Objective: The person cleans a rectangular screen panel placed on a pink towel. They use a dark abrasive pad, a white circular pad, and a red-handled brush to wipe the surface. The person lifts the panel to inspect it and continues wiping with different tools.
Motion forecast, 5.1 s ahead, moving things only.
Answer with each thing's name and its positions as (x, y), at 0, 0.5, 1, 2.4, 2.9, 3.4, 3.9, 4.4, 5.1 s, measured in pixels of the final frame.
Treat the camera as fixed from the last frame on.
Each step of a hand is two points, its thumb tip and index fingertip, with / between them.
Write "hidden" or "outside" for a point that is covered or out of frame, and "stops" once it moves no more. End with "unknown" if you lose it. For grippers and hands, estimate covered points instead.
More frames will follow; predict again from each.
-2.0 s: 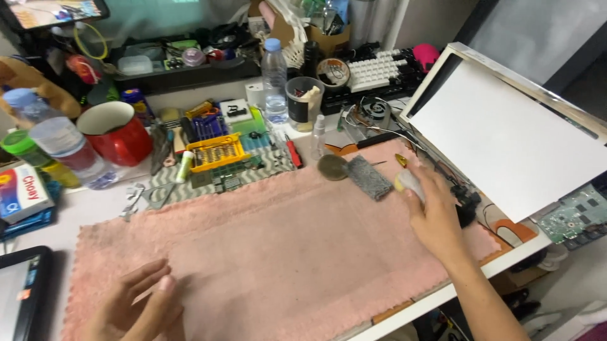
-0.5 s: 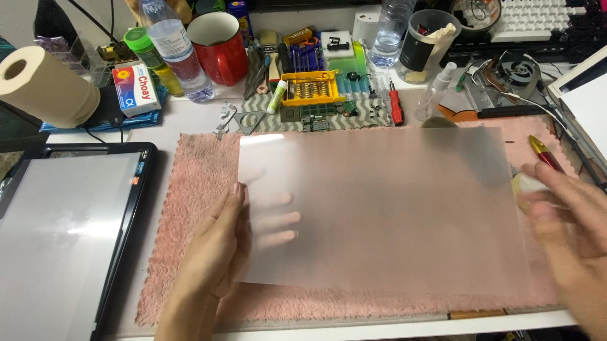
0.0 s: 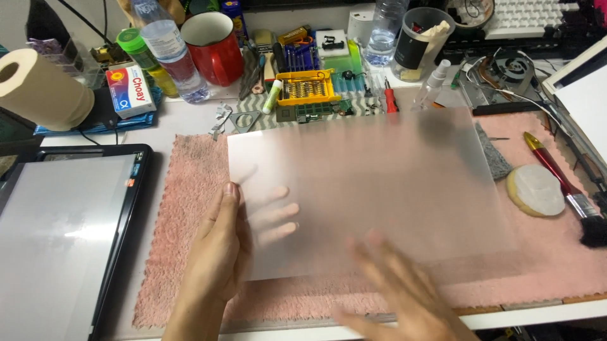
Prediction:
translucent rectangular screen panel: (365, 194) (377, 192) (379, 194) (387, 191) (358, 209) (355, 222) (352, 218) stops
small clear spray bottle: (432, 86) (432, 86) (432, 86) (432, 86) (432, 86) (432, 86) (432, 86) (446, 82) (303, 177)
left hand: (231, 188)/(255, 167) (231, 187)/(255, 167) (232, 187)/(257, 167) (195, 193)/(231, 153) (241, 219)/(241, 189) (244, 227)/(242, 204) (231, 207)/(237, 198) (197, 199)/(206, 208) (175, 188)/(200, 196)
right hand: outside/(335, 289) (392, 282)/(375, 215) (394, 279)/(391, 330) (567, 175)/(529, 170) (478, 202)/(470, 177) (454, 207)/(449, 186) (461, 140)/(478, 111) (440, 71)/(465, 45) (287, 176)/(275, 167)

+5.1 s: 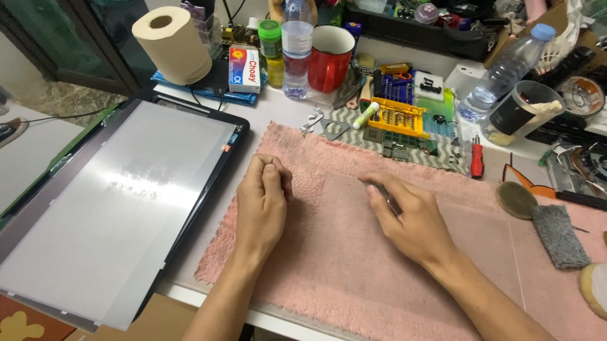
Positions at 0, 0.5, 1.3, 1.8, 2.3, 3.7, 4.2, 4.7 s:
small clear spray bottle: (384, 197) (409, 201) (513, 234) (551, 301) hidden (526, 155) (522, 160) (522, 160)
left hand: (273, 167)/(289, 182) (277, 157)/(275, 164) (281, 161)/(281, 168) stops
right hand: (369, 191)/(359, 179) (395, 200)/(383, 191) (509, 230)/(495, 216) (548, 301)/(534, 280) (473, 306)/(461, 289) (518, 150)/(536, 140) outside outside

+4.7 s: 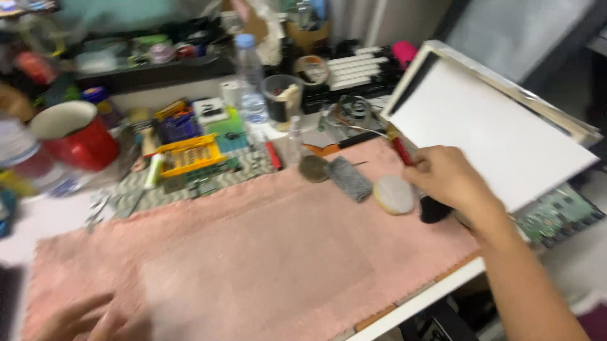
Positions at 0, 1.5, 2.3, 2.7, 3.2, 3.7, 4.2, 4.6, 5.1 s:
red-handled brush: (414, 170) (345, 152) (283, 215) (336, 187) (200, 284) (373, 193) (194, 312) (385, 206) (218, 303)
right hand: (402, 172)/(410, 168) (326, 165)/(328, 189) (269, 232)/(278, 257) (317, 199)/(322, 222) (187, 291)/(197, 309) (346, 206)/(346, 215) (176, 324)/(180, 329) (357, 224)/(360, 239) (193, 322)/(198, 315)

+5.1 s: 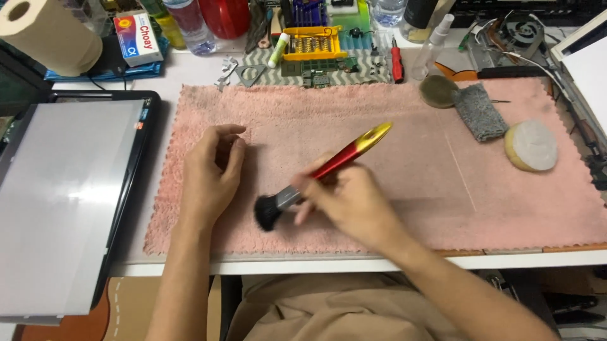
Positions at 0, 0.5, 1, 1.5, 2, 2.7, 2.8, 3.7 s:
red-handled brush: (324, 170) (456, 174) (563, 133) (293, 122) (312, 197) (279, 82) (279, 74) (297, 72)
left hand: (240, 143)/(245, 130) (239, 145)/(243, 131) (243, 146)/(246, 134) (228, 147)/(241, 129) (227, 142)/(240, 131) (335, 194)/(331, 179) (448, 254)/(443, 240) (580, 315)/(602, 303)
right hand: (303, 176)/(301, 177) (420, 184)/(424, 188) (511, 127)/(493, 117) (270, 131)/(262, 121) (285, 229)/(279, 223) (272, 105)/(269, 99) (271, 99)/(267, 94) (292, 89)/(285, 85)

